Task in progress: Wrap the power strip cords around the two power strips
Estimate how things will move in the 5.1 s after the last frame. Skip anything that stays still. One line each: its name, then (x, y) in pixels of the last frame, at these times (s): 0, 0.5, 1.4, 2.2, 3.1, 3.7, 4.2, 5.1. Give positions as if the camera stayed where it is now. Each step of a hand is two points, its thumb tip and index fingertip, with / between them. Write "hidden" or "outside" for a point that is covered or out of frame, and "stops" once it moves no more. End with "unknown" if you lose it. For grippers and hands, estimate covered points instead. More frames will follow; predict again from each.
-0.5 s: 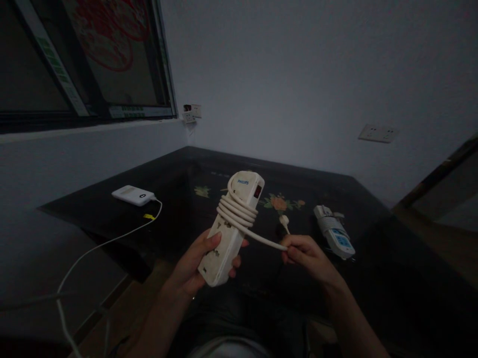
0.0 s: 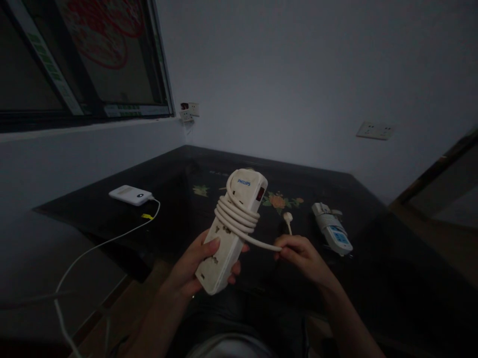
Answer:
white Philips power strip with cord: (234, 226) (234, 236) (255, 273) (235, 215) (235, 209) (234, 215) (236, 219) (282, 289)
left hand: (222, 241)/(233, 234) (214, 251)/(233, 245) (226, 292)/(253, 262) (237, 230)/(233, 209) (235, 226)/(232, 210) (236, 230)/(233, 219) (234, 234)/(238, 227) (258, 310)/(270, 274)
right hand: (277, 249)/(273, 259) (271, 260)/(266, 271) (258, 245)/(265, 244) (238, 210)/(245, 211) (236, 238)/(231, 235) (274, 237)/(271, 247) (275, 237)/(269, 239) unknown

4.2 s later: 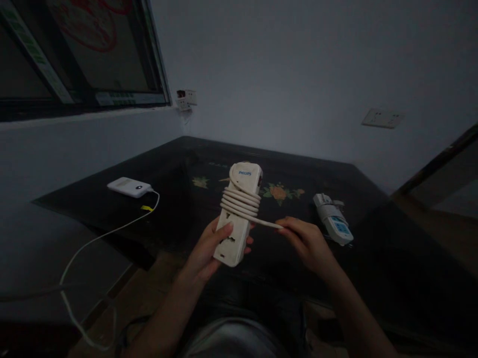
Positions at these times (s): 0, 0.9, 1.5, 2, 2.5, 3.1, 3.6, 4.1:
white Philips power strip with cord: (238, 211) (287, 280) (281, 268) (273, 224) (271, 223) (261, 223) (248, 219) (246, 227)
left hand: (237, 225)/(241, 219) (263, 301)/(274, 265) (272, 281)/(273, 255) (263, 246)/(264, 229) (261, 246)/(258, 223) (273, 248)/(264, 229) (270, 247)/(259, 227) (269, 255)/(266, 239)

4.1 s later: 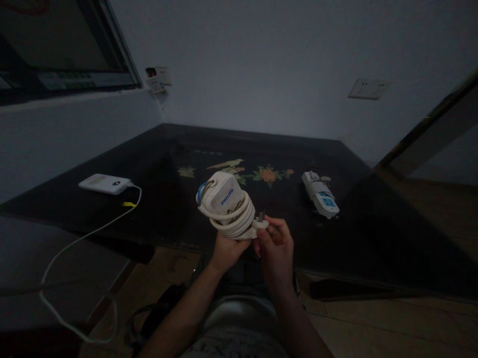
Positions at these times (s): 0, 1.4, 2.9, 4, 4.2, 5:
white Philips power strip with cord: (232, 212) (239, 211) (230, 221) (231, 221) (235, 222) (246, 230)
left hand: (257, 236)/(253, 221) (256, 244)/(258, 232) (238, 240)/(245, 224) (237, 239)/(250, 225) (233, 228)/(246, 218) (251, 262)/(216, 198)
right hand: (258, 228)/(263, 222) (260, 233)/(265, 226) (253, 238)/(256, 229) (252, 235)/(254, 226) (251, 235)/(257, 219) (250, 263)/(260, 209)

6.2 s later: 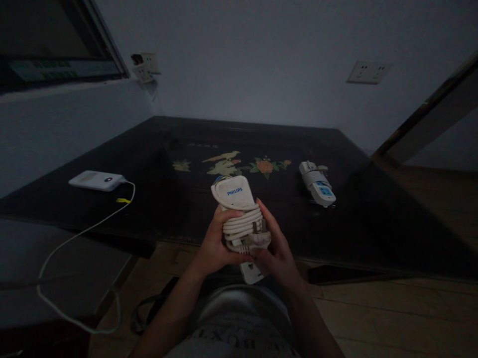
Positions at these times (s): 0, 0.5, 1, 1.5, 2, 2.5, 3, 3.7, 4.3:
white Philips power strip with cord: (243, 228) (245, 228) (246, 231) (249, 227) (265, 215) (276, 214) (289, 185) (295, 183) (294, 182)
left hand: (252, 262)/(237, 215) (248, 261)/(221, 189) (249, 265)/(239, 209) (249, 259)/(223, 192) (255, 227)/(249, 201) (271, 247)/(263, 214) (292, 204)/(283, 191) (296, 196)/(293, 195) (296, 196)/(287, 192)
right hand: (257, 251)/(257, 203) (259, 244)/(257, 207) (247, 257)/(255, 208) (248, 253)/(261, 205) (256, 233)/(283, 201) (268, 232)/(296, 202) (291, 203)/(302, 186) (297, 198)/(301, 186) (298, 199)/(303, 189)

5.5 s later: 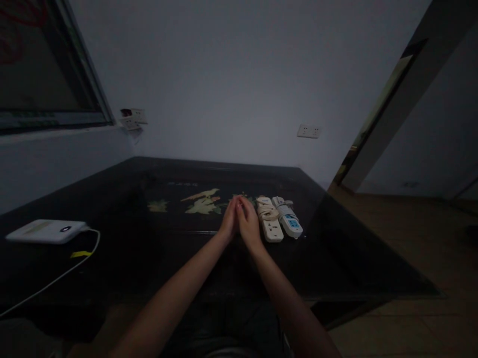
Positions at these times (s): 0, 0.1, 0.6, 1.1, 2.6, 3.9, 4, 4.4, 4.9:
left hand: (235, 200)/(242, 198) (228, 203)/(233, 198) (228, 205)/(228, 196) unknown
right hand: (238, 207)/(236, 198) (226, 203)/(221, 201) (217, 212)/(217, 204) unknown

